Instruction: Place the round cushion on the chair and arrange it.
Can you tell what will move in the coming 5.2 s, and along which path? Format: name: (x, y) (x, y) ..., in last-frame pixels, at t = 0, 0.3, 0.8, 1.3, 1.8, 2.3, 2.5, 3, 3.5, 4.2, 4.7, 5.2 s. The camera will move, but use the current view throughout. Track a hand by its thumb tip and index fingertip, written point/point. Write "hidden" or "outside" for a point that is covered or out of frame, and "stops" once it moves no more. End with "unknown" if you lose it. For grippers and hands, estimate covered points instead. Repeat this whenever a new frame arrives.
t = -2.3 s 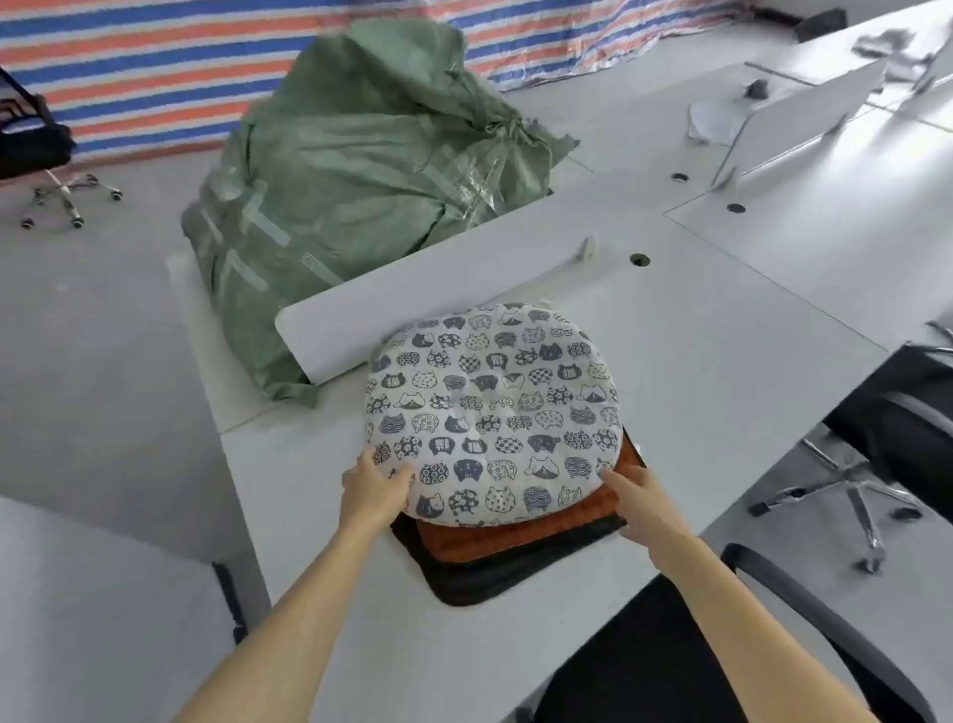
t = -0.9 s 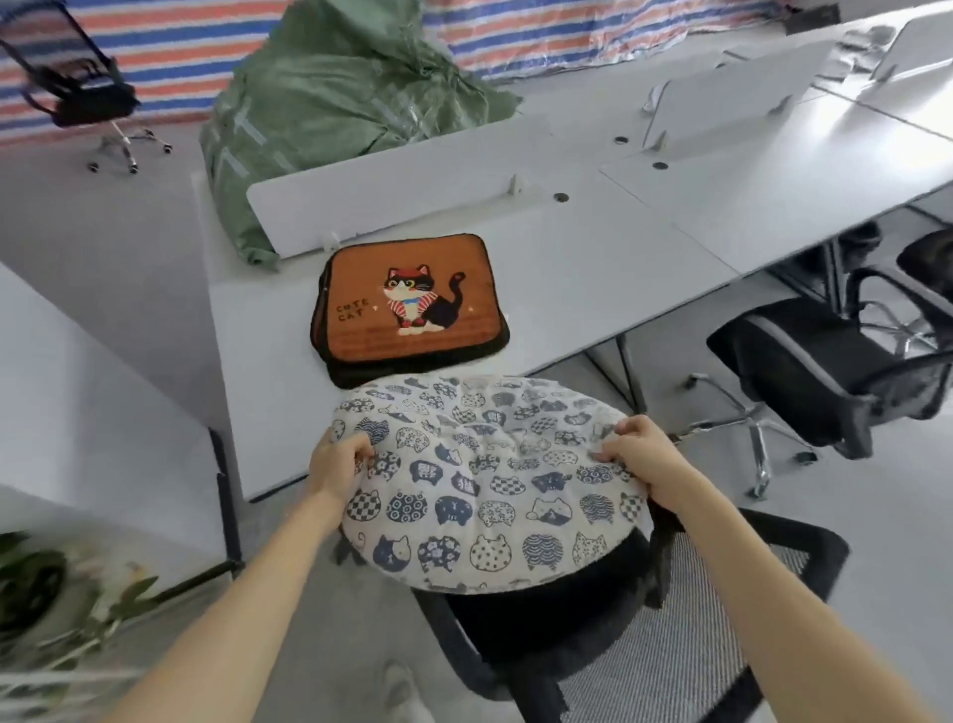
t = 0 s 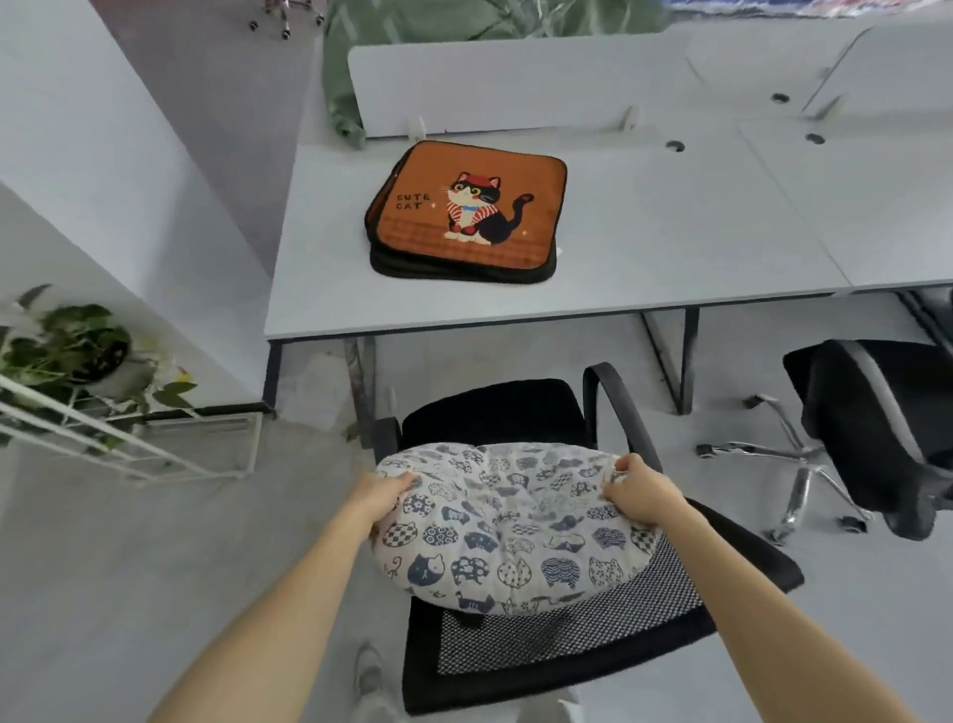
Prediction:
round white cat-print cushion: (515, 520) (523, 508) (507, 460) (510, 473) stops
left hand: (419, 472)/(397, 482) (431, 468)/(413, 480) (432, 488)/(419, 499) (433, 499)/(416, 501) (447, 486)/(426, 463) (482, 474)/(464, 446) (483, 469)/(466, 443) (503, 409)/(496, 386) (498, 423)/(483, 396) (509, 549)/(478, 487) (457, 476)/(417, 464) (439, 470)/(419, 483)
right hand: (604, 481)/(620, 464) (609, 466)/(606, 448) (586, 460)/(599, 436) (590, 482)/(602, 474) (576, 470)/(602, 453) (553, 467)/(571, 443) (548, 466)/(568, 437) (511, 399)/(514, 382) (514, 423)/(534, 394) (521, 553)/(531, 485) (559, 454)/(582, 443) (577, 477)/(606, 475)

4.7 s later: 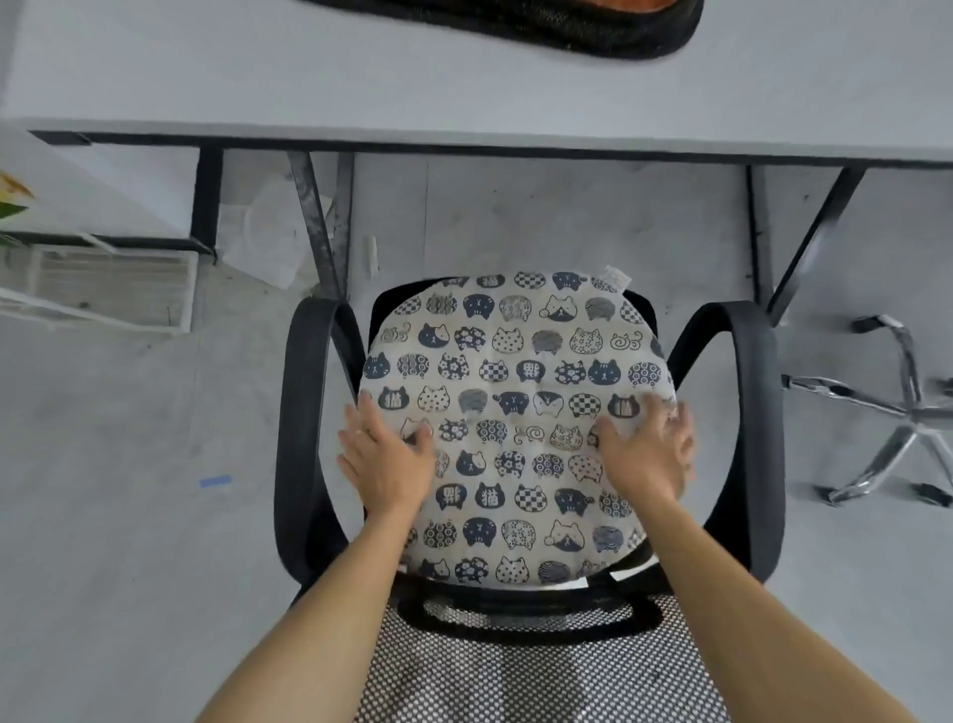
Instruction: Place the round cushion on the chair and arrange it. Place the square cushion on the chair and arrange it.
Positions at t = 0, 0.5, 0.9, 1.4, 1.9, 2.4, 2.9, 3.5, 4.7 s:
round white cat-print cushion: (517, 420) (514, 425) (514, 428) (514, 430) (513, 429) (503, 395) stops
left hand: (427, 425)/(366, 397) (401, 411)/(371, 421) (399, 430)/(369, 438) (395, 422)/(367, 418) (430, 433)/(399, 389) (451, 462)/(431, 419) (870, 592)/(856, 484) unknown
right hand: (601, 413)/(640, 396) (619, 446)/(663, 444) (623, 452)/(654, 455) (631, 448)/(659, 450) (622, 456)/(635, 396) (638, 478)/(619, 427) outside unknown

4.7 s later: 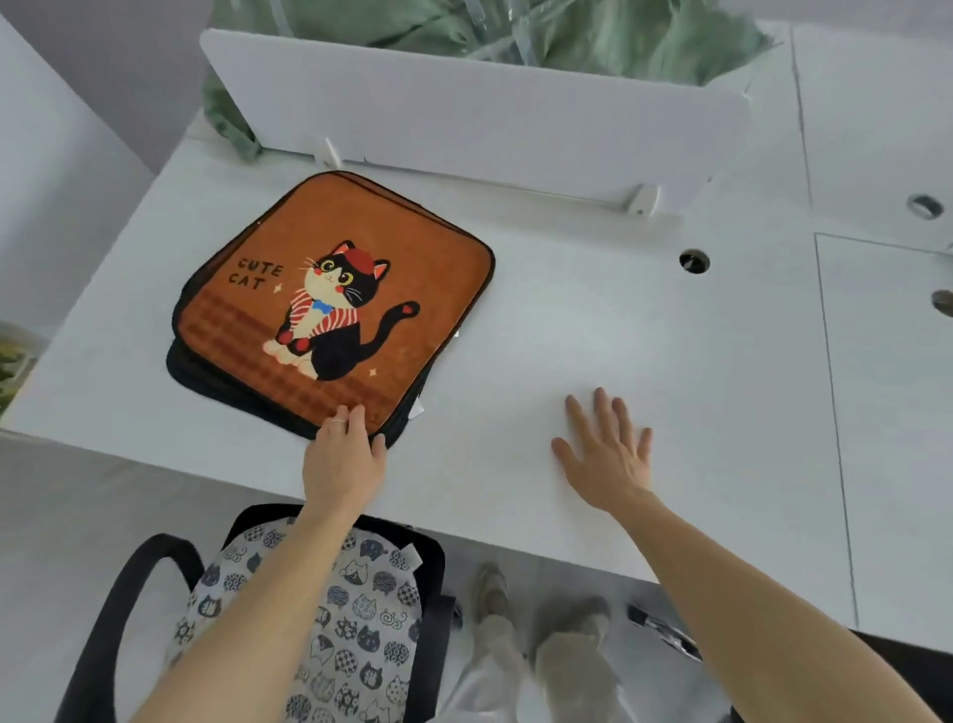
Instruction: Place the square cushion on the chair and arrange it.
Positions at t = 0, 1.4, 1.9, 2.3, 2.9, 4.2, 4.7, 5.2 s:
square orange cat cushion: (335, 303) (339, 290) (485, 444) (593, 530) (698, 607) outside outside outside
left hand: (377, 436)/(355, 410) (371, 360)/(362, 347) (585, 542)/(582, 523) (481, 496)/(442, 472) (624, 523)/(604, 512) outside outside outside
right hand: (559, 437)/(576, 397) (547, 419)/(576, 403) (624, 481)/(614, 457) (746, 598)/(735, 571) outside outside outside outside

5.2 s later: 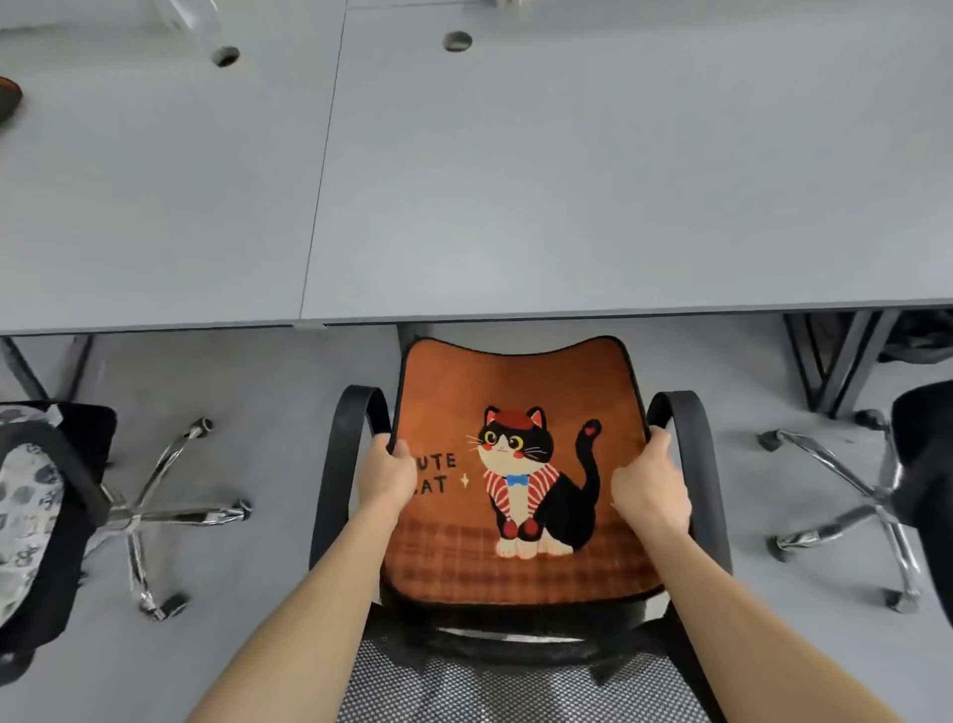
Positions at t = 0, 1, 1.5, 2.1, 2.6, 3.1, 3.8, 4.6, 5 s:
left hand: (398, 440)/(392, 436) (406, 494)/(393, 492) (480, 490)/(470, 446) (468, 508)/(464, 452) (494, 427)/(491, 388) (490, 432)/(468, 382) (495, 519)/(424, 510) (463, 519)/(406, 492) (400, 504)/(398, 503)
right hand: (637, 473)/(653, 428) (619, 512)/(637, 494) (557, 483)/(584, 453) (548, 490)/(578, 450) (516, 406)/(528, 380) (538, 411)/(583, 377) (547, 513)/(613, 544) (568, 523)/(627, 532) (621, 518)/(635, 521)

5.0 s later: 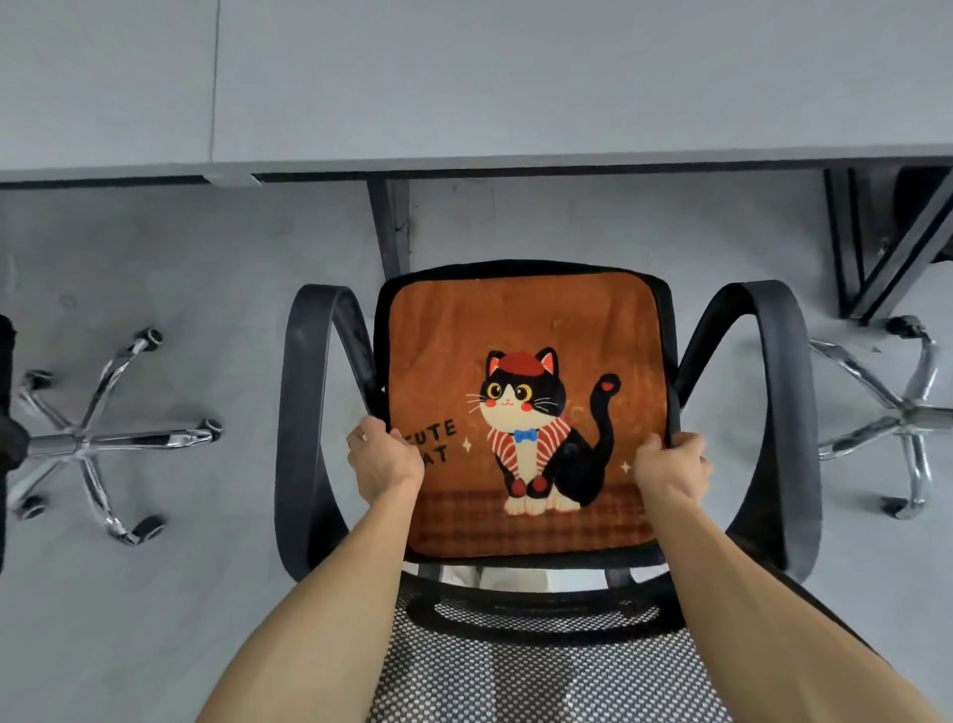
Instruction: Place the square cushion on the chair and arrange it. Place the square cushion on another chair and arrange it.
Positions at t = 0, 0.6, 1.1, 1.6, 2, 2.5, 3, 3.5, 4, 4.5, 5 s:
square orange cat cushion: (526, 413) (527, 407) (526, 408) (526, 406) (530, 408) (551, 358) stops
left hand: (388, 432)/(385, 431) (384, 412)/(379, 413) (386, 415)/(381, 418) (449, 415)/(410, 380) (447, 431)/(413, 379) (445, 503)/(441, 420) unknown
right hand: (657, 444)/(671, 446) (661, 444)/(670, 448) (663, 443)/(671, 448) (634, 428)/(670, 407) (624, 430)/(668, 413) (691, 461)/(670, 433) unknown

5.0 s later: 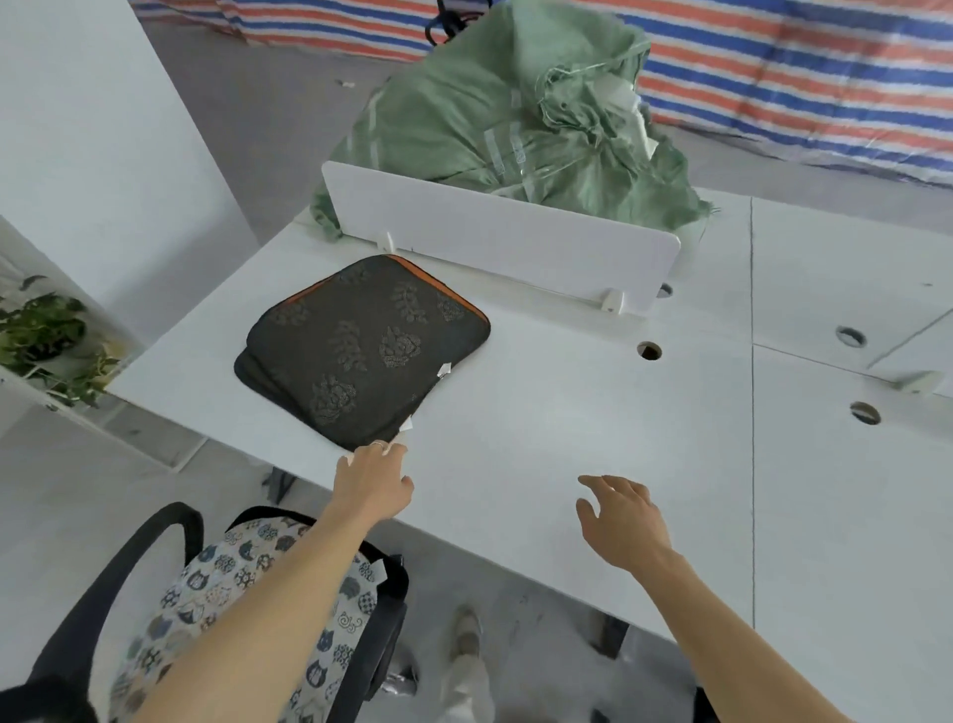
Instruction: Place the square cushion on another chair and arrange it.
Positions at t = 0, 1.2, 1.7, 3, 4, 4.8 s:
square orange cat cushion: (366, 349) (366, 349) (355, 309) (533, 501) (591, 589) outside
left hand: (406, 474)/(403, 444) (387, 429)/(381, 409) (388, 332)/(392, 311) (435, 455)/(417, 436) (530, 465)/(514, 472) outside
right hand: (584, 498)/(583, 475) (546, 482)/(557, 454) (551, 490)/(554, 456) (620, 547)/(671, 539) (742, 654)/(751, 650) unknown

